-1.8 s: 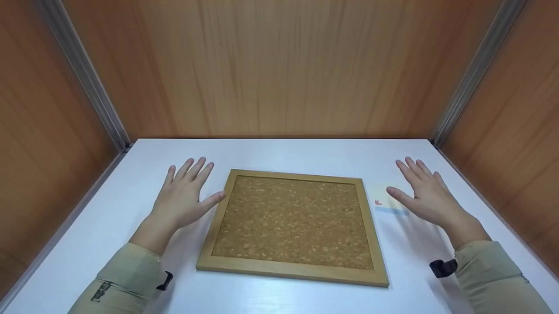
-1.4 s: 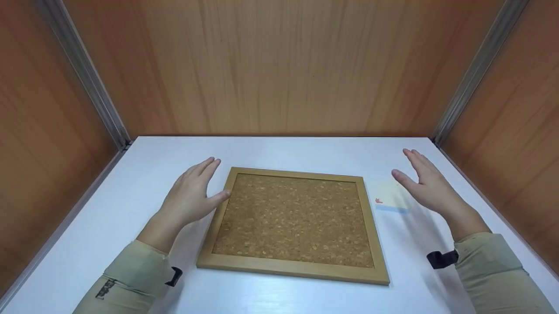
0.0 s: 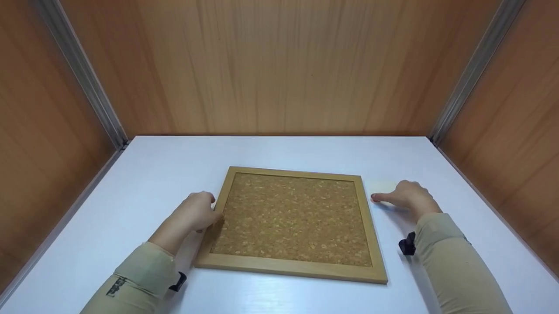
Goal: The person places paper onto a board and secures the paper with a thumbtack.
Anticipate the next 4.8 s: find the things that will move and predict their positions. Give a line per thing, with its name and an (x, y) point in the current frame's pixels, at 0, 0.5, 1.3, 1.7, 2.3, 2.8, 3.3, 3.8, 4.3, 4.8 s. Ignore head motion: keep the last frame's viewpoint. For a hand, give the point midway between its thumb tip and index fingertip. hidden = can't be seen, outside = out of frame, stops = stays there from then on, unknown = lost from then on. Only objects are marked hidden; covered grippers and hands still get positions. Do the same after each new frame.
cream note paper with blue stripe: (387, 194) (387, 194) (387, 194) (387, 194) (386, 194) (384, 190) (383, 191) (385, 192) (389, 187) (388, 168)
left hand: (213, 209) (215, 217) stops
right hand: (383, 197) (383, 199) (381, 197) (381, 198) (380, 198) (379, 197) (385, 193) (395, 189) (394, 181) (395, 166)

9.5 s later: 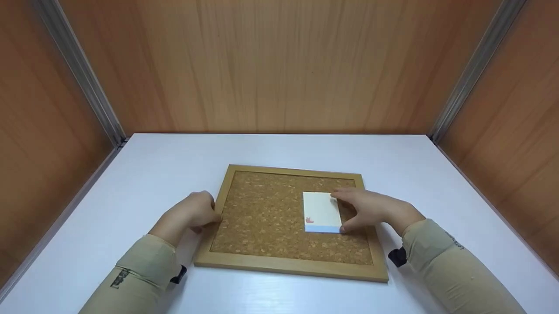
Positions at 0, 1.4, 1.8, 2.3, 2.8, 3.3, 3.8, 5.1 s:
small metal thumbtack: hidden hidden (201, 197) (201, 197) (201, 197) (200, 193) (199, 188) (189, 188)
left hand: (215, 218) (211, 187) (199, 176) (195, 185) (195, 198) (195, 199) (194, 187) (183, 193)

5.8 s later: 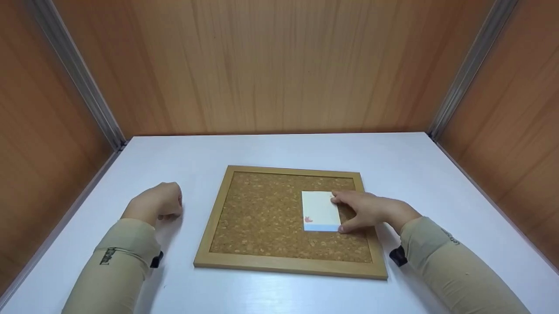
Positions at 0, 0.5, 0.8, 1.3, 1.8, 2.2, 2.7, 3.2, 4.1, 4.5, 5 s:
small metal thumbtack: (188, 199) (189, 206) (189, 210) (186, 209) (186, 209) (186, 209) hidden hidden (194, 203) (206, 189) (229, 182)
left hand: (171, 215) (177, 215) (181, 209) (186, 192) (182, 202) (182, 207) (183, 210) (180, 212) (188, 206) (201, 191) (224, 184)

